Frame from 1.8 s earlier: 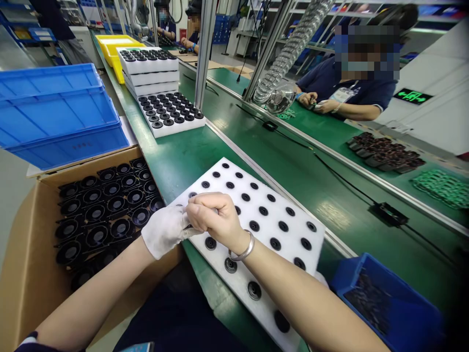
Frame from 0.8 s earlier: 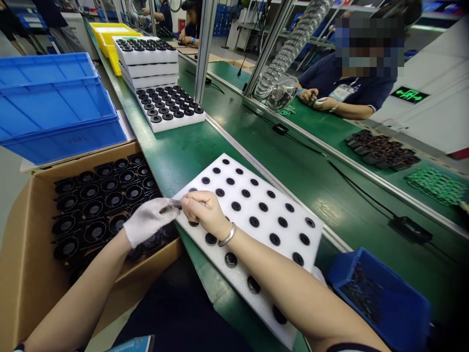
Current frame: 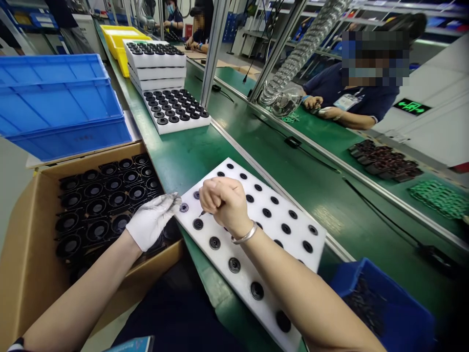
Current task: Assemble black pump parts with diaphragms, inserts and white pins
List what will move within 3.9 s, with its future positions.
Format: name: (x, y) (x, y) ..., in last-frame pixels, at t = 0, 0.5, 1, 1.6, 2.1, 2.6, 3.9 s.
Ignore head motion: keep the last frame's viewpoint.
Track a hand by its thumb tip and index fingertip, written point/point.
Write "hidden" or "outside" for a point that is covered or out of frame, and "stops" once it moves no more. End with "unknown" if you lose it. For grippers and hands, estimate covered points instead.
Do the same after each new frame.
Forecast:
handful of small black inserts: (203, 212) (197, 200) hidden hidden (247, 227) outside hidden
small metal insertion tool: (175, 200) (183, 206) (163, 207) (163, 211) (163, 207) (296, 243) hidden
left hand: (171, 200)/(174, 195) (182, 195)/(183, 203) (162, 197)/(164, 206) (163, 200)/(164, 208) (156, 204)/(161, 202) (288, 245)/(303, 236) unknown
right hand: (206, 184)/(221, 206) (211, 167)/(225, 194) (170, 185)/(184, 203) (166, 188)/(185, 206) (264, 189)/(283, 219) unknown

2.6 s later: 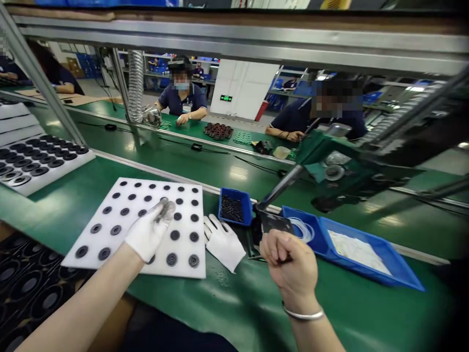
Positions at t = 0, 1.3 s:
right hand: (276, 233)/(282, 258) (224, 214)/(218, 214)

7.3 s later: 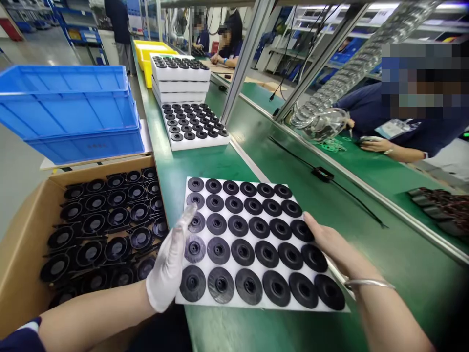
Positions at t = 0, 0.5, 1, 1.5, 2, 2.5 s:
white foam tray of black diaphragms: hidden (255, 243) (256, 253) (240, 232) (239, 220) (261, 238)

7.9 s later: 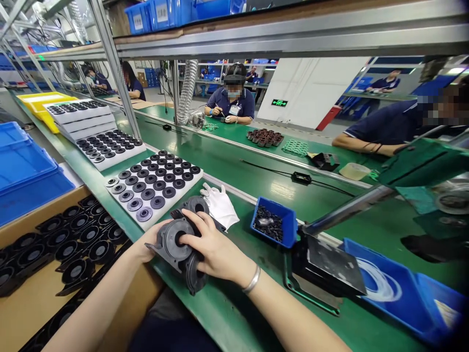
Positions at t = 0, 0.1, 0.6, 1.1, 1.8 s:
pair of black pump housings: (183, 227) (182, 225) (166, 223) (167, 226) (169, 229)
pair of black pump housings: (201, 258) (200, 257) (187, 249) (215, 276) (187, 251)
left hand: (175, 232)/(180, 225) (161, 236)/(165, 223) (156, 244)/(169, 232) (163, 222)/(186, 213) (165, 231)/(189, 216)
right hand: (198, 258)/(181, 241) (193, 257)/(176, 237) (193, 237)/(200, 229) (219, 270)/(214, 264) (202, 239)/(184, 254)

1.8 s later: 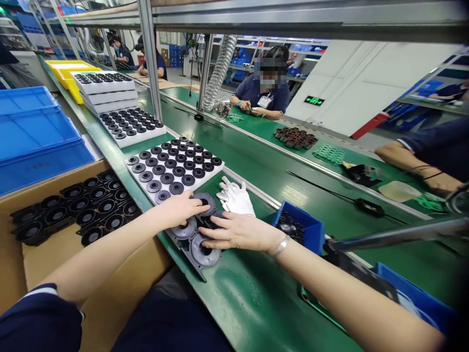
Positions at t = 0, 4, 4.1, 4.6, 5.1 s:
pair of black pump housings: (192, 217) (186, 208) stops
pair of black pump housings: (210, 242) (206, 226) stops
pair of black pump housings: hidden (277, 305) (272, 305) (267, 289) (253, 274)
right hand: (224, 234)/(204, 244) outside/(286, 342) outside/(282, 337) outside/(265, 310) outside/(306, 323)

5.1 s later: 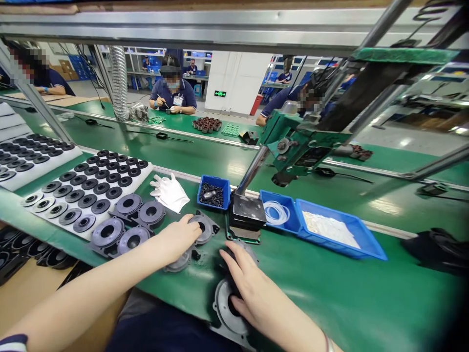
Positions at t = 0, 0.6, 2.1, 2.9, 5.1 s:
pair of black pump housings: (188, 243) (185, 236) (171, 242) (165, 226) (165, 226)
pair of black pump housings: (236, 288) (255, 292) (205, 246) (195, 246) hidden
left hand: (185, 241)/(200, 239) (202, 268)/(195, 255) (169, 286)/(186, 239) (156, 289)/(160, 227) (62, 238)/(56, 237)
right hand: (244, 293)/(221, 253) (270, 296)/(245, 259) (209, 252)/(198, 224) (190, 283)/(188, 235) unknown

